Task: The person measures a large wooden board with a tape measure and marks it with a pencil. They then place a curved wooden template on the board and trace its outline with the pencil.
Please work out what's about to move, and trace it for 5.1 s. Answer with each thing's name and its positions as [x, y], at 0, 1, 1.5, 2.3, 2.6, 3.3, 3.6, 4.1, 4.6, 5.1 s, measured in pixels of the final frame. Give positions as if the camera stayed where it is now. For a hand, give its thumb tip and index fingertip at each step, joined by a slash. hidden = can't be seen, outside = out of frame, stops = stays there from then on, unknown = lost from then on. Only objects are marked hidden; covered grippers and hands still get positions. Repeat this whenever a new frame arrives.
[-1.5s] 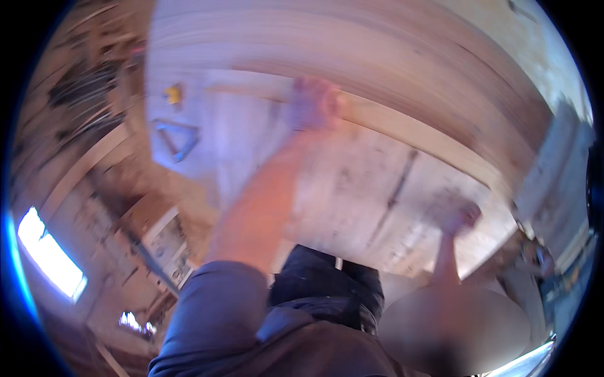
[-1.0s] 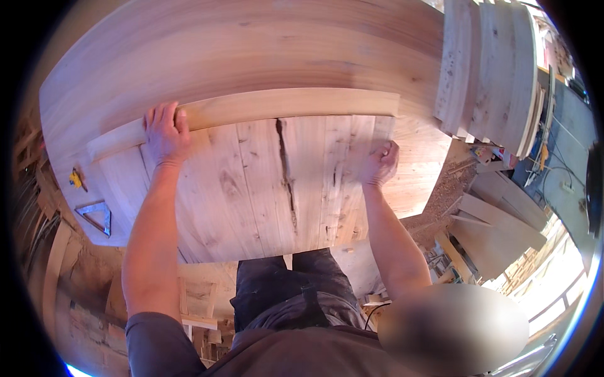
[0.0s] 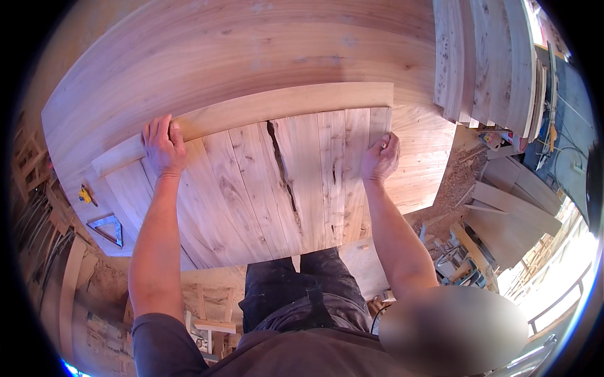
long pale wooden rail: [247, 109] [246, 109] [239, 104] [240, 102] [239, 102] [239, 102] [239, 102] [230, 99] [204, 93] [207, 101]
left hand: [175, 124]/[170, 115] [171, 126]/[166, 114] [171, 126]/[167, 112] [330, 124]/[343, 93] [334, 133]/[336, 101] [314, 238]/[315, 229] [322, 233]/[321, 226] [339, 232]/[336, 224] [324, 246]/[326, 236] [323, 244]/[328, 228]
right hand: [385, 137]/[386, 134] [385, 140]/[386, 136] [380, 137]/[382, 133] [369, 130]/[371, 126] [386, 94]/[380, 97] [376, 154]/[373, 153] [380, 146]/[381, 154] [394, 94]/[387, 81] [310, 69]/[310, 54] [303, 76]/[307, 68]

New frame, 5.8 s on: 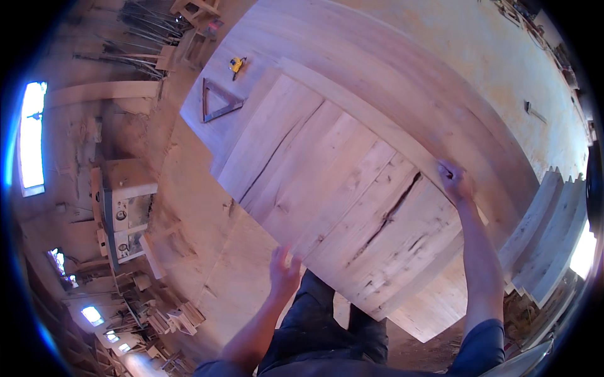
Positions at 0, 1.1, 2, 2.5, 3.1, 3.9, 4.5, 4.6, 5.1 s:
long pale wooden rail: [396, 136] [393, 141] [392, 145] [378, 158] [385, 163] [382, 155] [373, 155] stops
wooden plank panel with dark crack: [340, 198] [340, 198] [340, 198] [340, 198] [340, 198] [324, 213] [319, 213] stops
red pencil: hidden hidden hidden [424, 160] [378, 236] [315, 311] [312, 310] [312, 309] [319, 317]
left hand: [302, 255]/[294, 242] [387, 113]/[379, 121] [383, 117]/[376, 124] [375, 119]/[365, 122] [374, 112]/[363, 117] [400, 134]/[392, 136] stops
right hand: [442, 168]/[441, 162] [425, 159]/[422, 150] [416, 156]/[410, 141] [390, 150]/[392, 141] [400, 260]/[402, 254] [337, 307]/[339, 301] [338, 307]/[337, 303] [338, 306]/[337, 301] [335, 310]/[338, 303]

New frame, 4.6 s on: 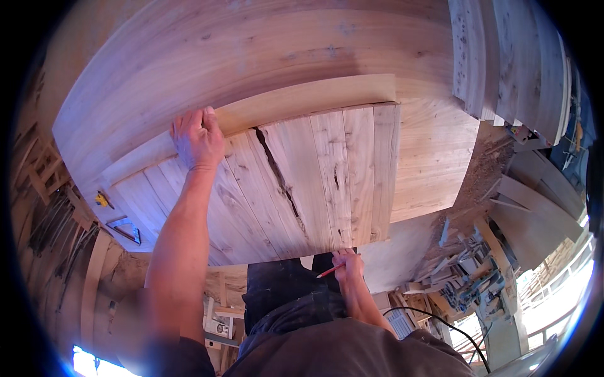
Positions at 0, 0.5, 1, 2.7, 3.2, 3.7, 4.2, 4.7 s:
wooden plank panel with dark crack: [262, 191] [263, 192] [262, 194] [268, 192] [261, 196] [279, 195] stops
red pencil: [330, 270] [342, 268] [349, 266] hidden hidden [310, 278] [309, 272] [312, 271]
right hand: [347, 248]/[342, 245] [349, 252]/[347, 242] [358, 250]/[356, 247] [402, 191]/[397, 178] [342, 160]/[324, 146] [315, 261]/[315, 254] [316, 257]/[325, 259] [318, 257]/[327, 254]

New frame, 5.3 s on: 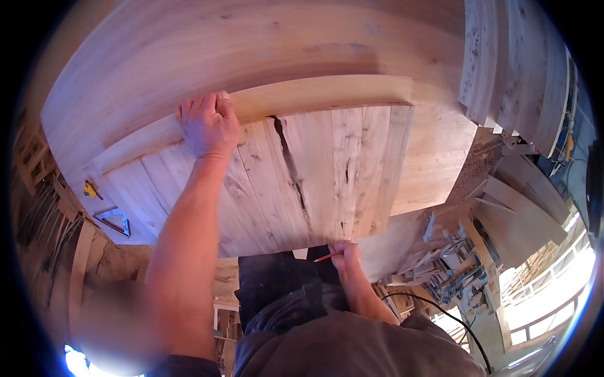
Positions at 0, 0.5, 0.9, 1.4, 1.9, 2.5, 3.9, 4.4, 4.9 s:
long pale wooden rail: [251, 104] [251, 103] [248, 105] [246, 105] [245, 103] [231, 105] stops
wooden plank panel with dark crack: [272, 185] [266, 186] [265, 189] [260, 192] [267, 185] [267, 185] [285, 180] [289, 177] [246, 189]
red pencil: [328, 256] [335, 258] [348, 250] [357, 250] [346, 207] [304, 72] [267, 101] stops
left hand: [223, 95]/[222, 105] [220, 96]/[218, 105] [219, 97]/[217, 105] [217, 97]/[215, 105] [230, 99]/[227, 102] [233, 93]/[231, 97] [205, 250]/[210, 244] [208, 246]/[214, 243] [145, 171]/[129, 160]
right hand: [337, 245]/[342, 241] [343, 245]/[345, 236] [358, 238]/[362, 231] [376, 233]/[372, 231] [379, 237]/[377, 231] [266, 81]/[250, 70] [272, 96]/[251, 84] stops

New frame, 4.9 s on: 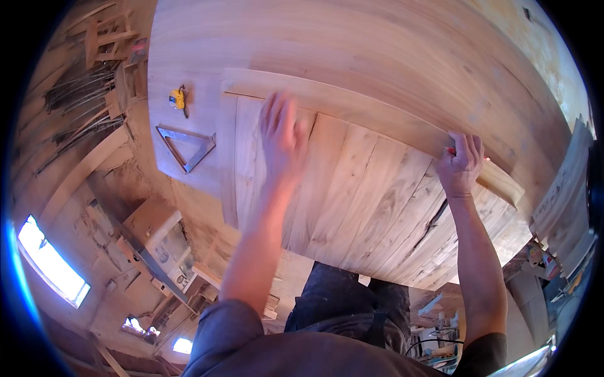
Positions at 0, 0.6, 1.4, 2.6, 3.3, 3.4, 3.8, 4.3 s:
long pale wooden rail: [415, 131] [416, 132] [394, 122] [372, 116] [415, 129] [415, 131] [411, 130] [408, 130]
red pencil: [453, 151] [452, 155] hidden [371, 109] [391, 106] [392, 106] [392, 109] [391, 111]
left hand: [300, 128]/[286, 104] [326, 82]/[326, 82] [323, 121]/[285, 103] [323, 126]/[303, 103] [276, 168]/[246, 163] [244, 201]/[229, 207] [243, 216]/[249, 213] [224, 215]/[233, 208]
right hand: [454, 149]/[452, 134] [456, 154]/[454, 134] [401, 118]/[399, 111] [364, 99]/[366, 101] [365, 102]/[361, 98] [366, 102]/[362, 99] [367, 101]/[362, 93] [367, 102]/[362, 93]

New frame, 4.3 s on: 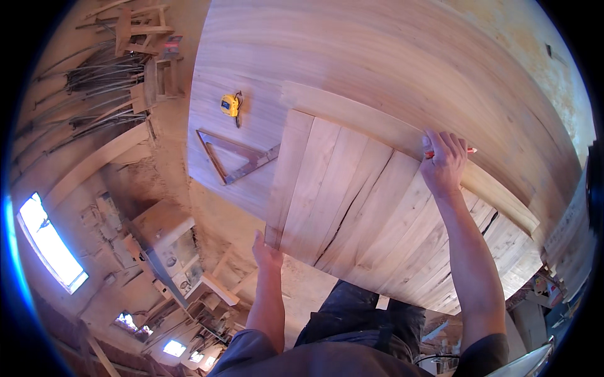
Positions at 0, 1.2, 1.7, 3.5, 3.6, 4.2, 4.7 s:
long pale wooden rail: [462, 172] [469, 173] [473, 179] [459, 171] [457, 171] [455, 170] [451, 163]
wooden plank panel with dark crack: [417, 234] [425, 233] [445, 240] [392, 227] [390, 228] [386, 228] [389, 222]
red pencil: [450, 153] [450, 153] [452, 149] [425, 315] stops
left hand: [261, 232]/[269, 226] [296, 137]/[272, 136] [412, 127]/[406, 121] [416, 123]/[402, 126] [416, 123]/[402, 127] [411, 122]/[398, 127] [407, 115]/[391, 120]
right hand: [430, 142]/[428, 134] [429, 149]/[428, 143] [417, 145]/[421, 143] [442, 313]/[441, 316] stops

